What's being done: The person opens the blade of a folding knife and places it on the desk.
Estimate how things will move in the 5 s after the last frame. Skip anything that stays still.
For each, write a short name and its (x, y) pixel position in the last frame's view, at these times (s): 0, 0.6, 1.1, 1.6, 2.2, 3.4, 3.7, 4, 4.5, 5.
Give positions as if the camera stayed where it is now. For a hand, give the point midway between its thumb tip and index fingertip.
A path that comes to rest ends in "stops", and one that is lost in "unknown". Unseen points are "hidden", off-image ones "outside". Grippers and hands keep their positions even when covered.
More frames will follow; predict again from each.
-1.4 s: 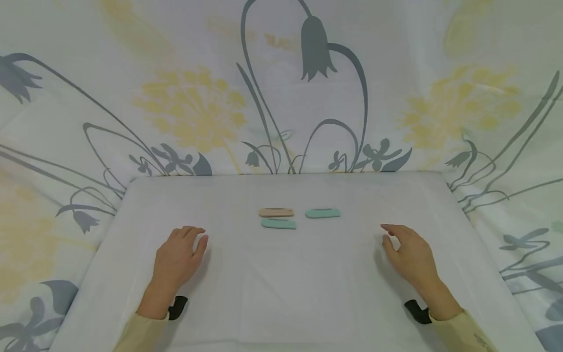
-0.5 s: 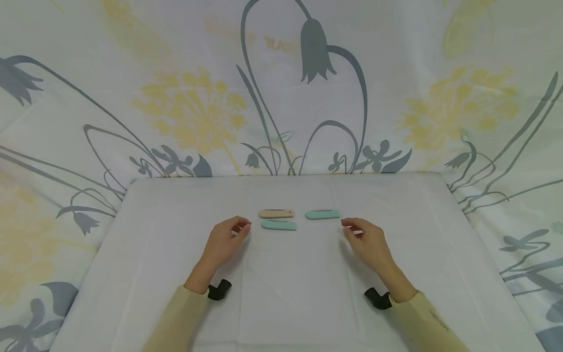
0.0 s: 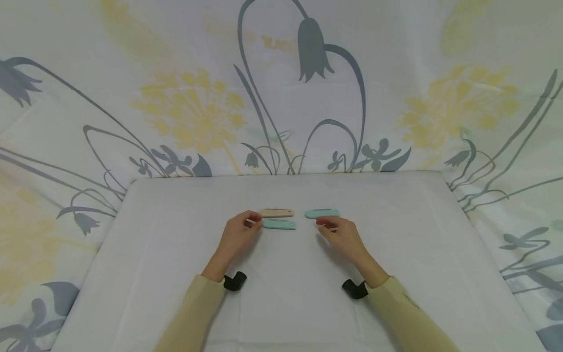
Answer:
mint green folding knife: (279, 224) (279, 224) (278, 226) (279, 227) (279, 231) (291, 239) (291, 242) (294, 245) stops
left hand: (265, 220) (266, 221) (267, 224) (268, 227) (269, 229) (280, 237) (282, 240) (287, 243) (289, 247) (291, 247)
right hand: (320, 223) (298, 224) (295, 227) (295, 229) (296, 230) (309, 239) (306, 236) (300, 239) stops

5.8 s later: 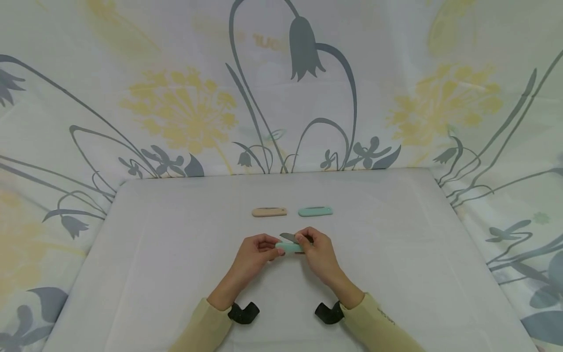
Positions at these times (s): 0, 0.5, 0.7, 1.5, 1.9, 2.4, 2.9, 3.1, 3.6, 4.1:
left hand: (284, 247) (285, 247) (284, 246) (285, 248) (285, 247) (284, 245) (282, 244) (279, 242) (274, 239) (273, 238)
right hand: (297, 237) (297, 234) (296, 235) (284, 233) (287, 230) (292, 222) (304, 220) (308, 219) (315, 220) (323, 224)

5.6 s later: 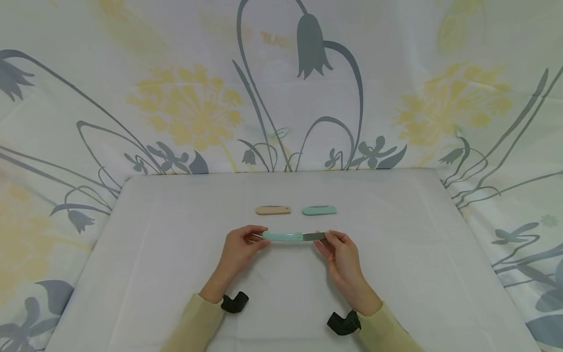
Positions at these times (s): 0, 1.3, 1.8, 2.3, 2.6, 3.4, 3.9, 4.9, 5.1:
mint green folding knife: (284, 237) (284, 248) stops
peach folding knife: (274, 210) (274, 210) (274, 210) (274, 210) (274, 210) (274, 210) (274, 214) (279, 221) (281, 224)
left hand: (272, 236) (270, 247) (269, 245) (259, 228) (258, 219) (262, 212) (262, 212) (268, 219) (270, 222)
right hand: (330, 231) (325, 245) (325, 246) (322, 231) (312, 220) (292, 212) (293, 212) (298, 219) (300, 222)

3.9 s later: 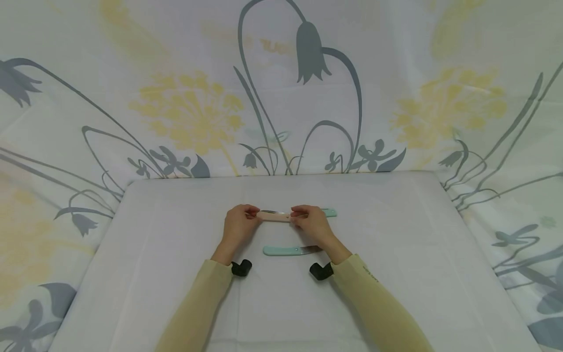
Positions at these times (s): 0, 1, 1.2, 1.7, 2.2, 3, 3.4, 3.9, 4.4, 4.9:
peach folding knife: (274, 216) (280, 223) (281, 227) (286, 236) (288, 243) (292, 249) (293, 250) (295, 253) stops
left hand: (262, 214) (268, 222) (270, 224) (274, 233) (281, 241) (285, 247) (285, 248) (285, 250) (287, 252) (282, 248)
right hand: (294, 214) (299, 221) (301, 224) (305, 234) (295, 231) (293, 241) (296, 234) (296, 226) (294, 229) (304, 222)

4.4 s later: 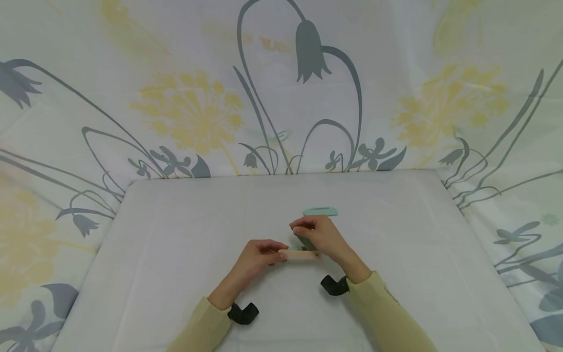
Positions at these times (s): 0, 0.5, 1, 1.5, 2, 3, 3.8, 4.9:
peach folding knife: (297, 255) (295, 254) (289, 250) (287, 241) (287, 236) (284, 238) stops
left hand: (288, 251) (283, 247) (278, 243) (273, 237) (274, 234) (268, 234) (269, 238) (269, 232)
right hand: (295, 228) (304, 222) (319, 220) (326, 220) (331, 220) (327, 232) stops

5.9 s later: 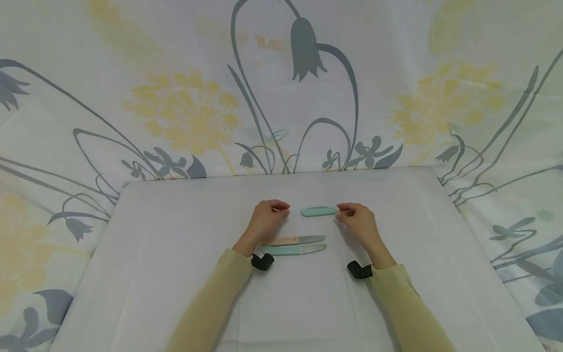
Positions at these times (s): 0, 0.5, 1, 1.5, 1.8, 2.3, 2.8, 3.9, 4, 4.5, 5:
mint green folding knife: (318, 211) (318, 211) (316, 211) (318, 213) (315, 213) (309, 219) (302, 228) (290, 245) stops
left hand: (292, 209) (299, 211) (304, 211) (305, 212) (302, 210) (299, 216) (291, 224) (283, 243) stops
right hand: (340, 210) (337, 210) (334, 211) (335, 210) (333, 212) (326, 219) (319, 227) (294, 237) (293, 239) (295, 237) (297, 236)

